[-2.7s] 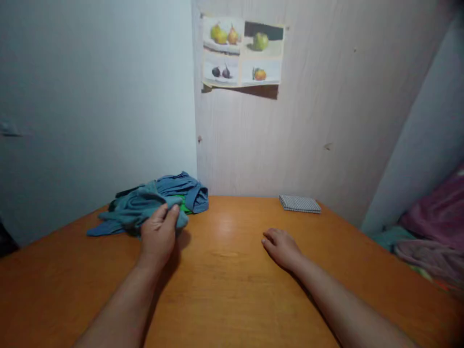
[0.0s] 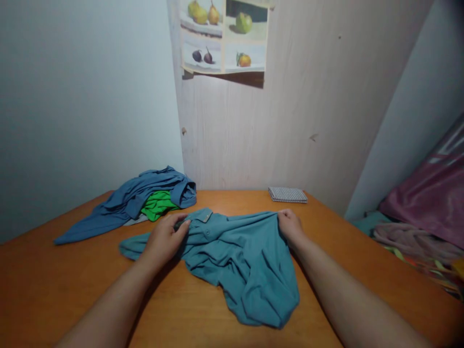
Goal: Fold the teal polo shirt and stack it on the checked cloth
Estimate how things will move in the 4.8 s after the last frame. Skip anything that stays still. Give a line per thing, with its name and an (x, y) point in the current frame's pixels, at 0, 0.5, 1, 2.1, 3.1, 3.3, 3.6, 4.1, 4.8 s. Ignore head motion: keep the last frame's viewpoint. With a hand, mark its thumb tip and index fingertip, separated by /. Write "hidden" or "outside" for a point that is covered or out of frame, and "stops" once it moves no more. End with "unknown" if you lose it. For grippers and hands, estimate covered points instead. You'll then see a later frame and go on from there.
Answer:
teal polo shirt: (239, 259) (242, 264) (240, 269) (249, 276) (242, 293) (242, 292) (241, 290) (242, 284) (240, 283)
left hand: (189, 222)/(189, 217) (191, 231)/(188, 218) (211, 236)/(209, 240) (218, 255)/(222, 248) (213, 249)/(219, 248) (220, 249)/(213, 258) (222, 254)/(221, 256) stops
right hand: (281, 214)/(277, 217) (260, 223)/(262, 211) (254, 250)/(251, 254) (260, 223)/(258, 217) (228, 286)/(231, 292) (226, 284)/(236, 297) (223, 279)/(235, 292) (228, 253)/(236, 257) (225, 256)/(232, 257)

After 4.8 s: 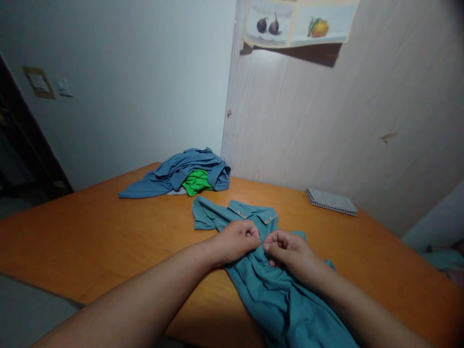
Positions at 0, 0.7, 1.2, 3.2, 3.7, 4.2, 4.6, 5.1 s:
teal polo shirt: (276, 278) (274, 279) (274, 279) (262, 264) (263, 271) (269, 274) (272, 276) (273, 277)

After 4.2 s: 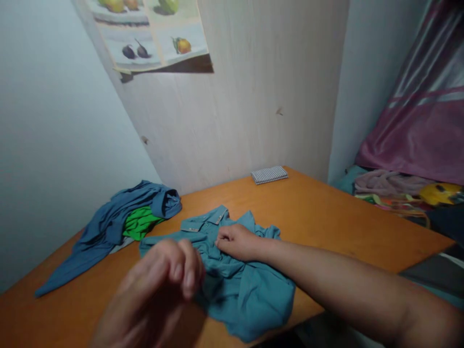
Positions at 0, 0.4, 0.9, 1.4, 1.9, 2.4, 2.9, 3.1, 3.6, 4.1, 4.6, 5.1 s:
teal polo shirt: (232, 272) (235, 272) (235, 272) (235, 273) (235, 277) (237, 275) (233, 276) (231, 274) (236, 278) (233, 279) (240, 276) (240, 279)
left hand: (171, 251)/(176, 265) (189, 220)/(187, 226) (191, 223)/(189, 224) (187, 219)/(188, 225) (187, 218)/(189, 229) (181, 217)/(192, 234) (226, 248)/(225, 234) (202, 228)/(199, 234) (208, 237)/(203, 251) (218, 257)/(216, 250) (208, 248)/(207, 255) (216, 254)/(214, 255)
right hand: (219, 245)/(221, 249) (220, 246)/(223, 251) (220, 246)/(223, 252) (220, 247)/(223, 252) (219, 251)/(222, 255) (217, 255)/(222, 258) (216, 238)/(220, 249) (221, 229)/(223, 241) (221, 276)/(222, 272) (221, 289)/(221, 286) (226, 242)/(225, 241) (224, 247)/(222, 249)

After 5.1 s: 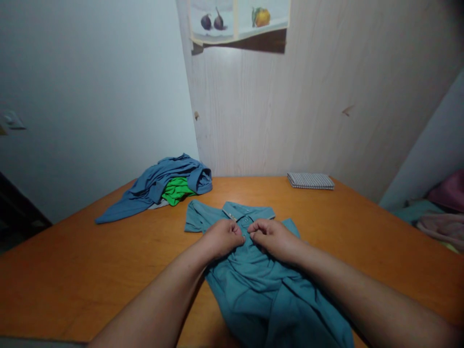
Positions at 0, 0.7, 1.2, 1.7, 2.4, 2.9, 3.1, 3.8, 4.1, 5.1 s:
left hand: (242, 241)/(239, 241) (241, 234)/(238, 240) (244, 239)/(241, 238) (249, 230)/(243, 230) (248, 236)/(248, 236) (249, 239)/(250, 235) (249, 242)/(250, 228) (244, 226)/(241, 229) (244, 230)/(242, 230) (248, 231)/(243, 228)
right hand: (252, 237)/(249, 238) (255, 240)/(249, 240) (255, 240)/(250, 241) (255, 230)/(256, 230) (255, 237)/(255, 235) (253, 231)/(254, 236) (252, 234)/(255, 235) (251, 241)/(250, 245) (249, 241)/(250, 246) (254, 229)/(252, 230)

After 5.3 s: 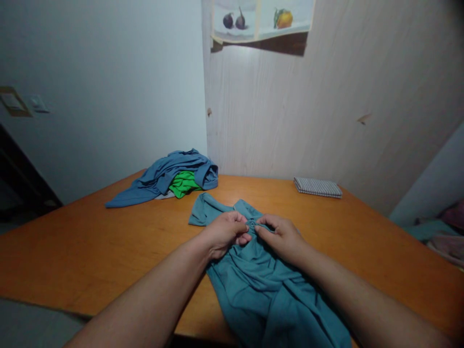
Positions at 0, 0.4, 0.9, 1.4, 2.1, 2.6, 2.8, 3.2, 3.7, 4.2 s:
left hand: (250, 231)/(247, 224) (252, 229)/(249, 226) (250, 231)/(247, 230) (243, 217)/(245, 213) (243, 212)/(243, 205) (231, 213)/(228, 203) (227, 208)/(223, 196) (213, 201)/(212, 199) (234, 206)/(236, 189) (238, 207)/(237, 209)
right hand: (257, 229)/(255, 231) (257, 228)/(260, 229) (255, 231)/(256, 234) (268, 221)/(265, 223) (282, 207)/(269, 229) (274, 216)/(277, 215) (275, 220)/(279, 219) (287, 206)/(288, 205) (284, 208)/(285, 204) (279, 213)/(277, 213)

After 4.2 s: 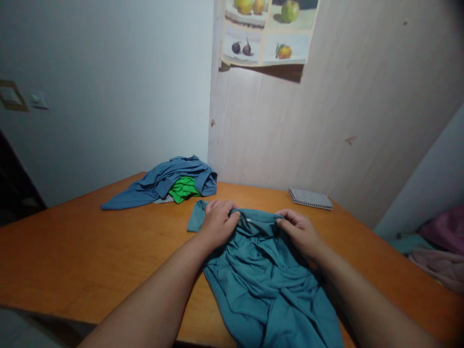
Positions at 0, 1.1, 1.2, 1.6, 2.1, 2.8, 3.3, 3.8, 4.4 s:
right hand: (278, 221)/(275, 221) (283, 224)/(283, 228) (283, 224)/(283, 228) (284, 219)/(285, 226) (283, 215)/(282, 225) (286, 213)/(280, 219) (285, 216)/(283, 226) (276, 217)/(278, 209) (262, 233)/(261, 235)

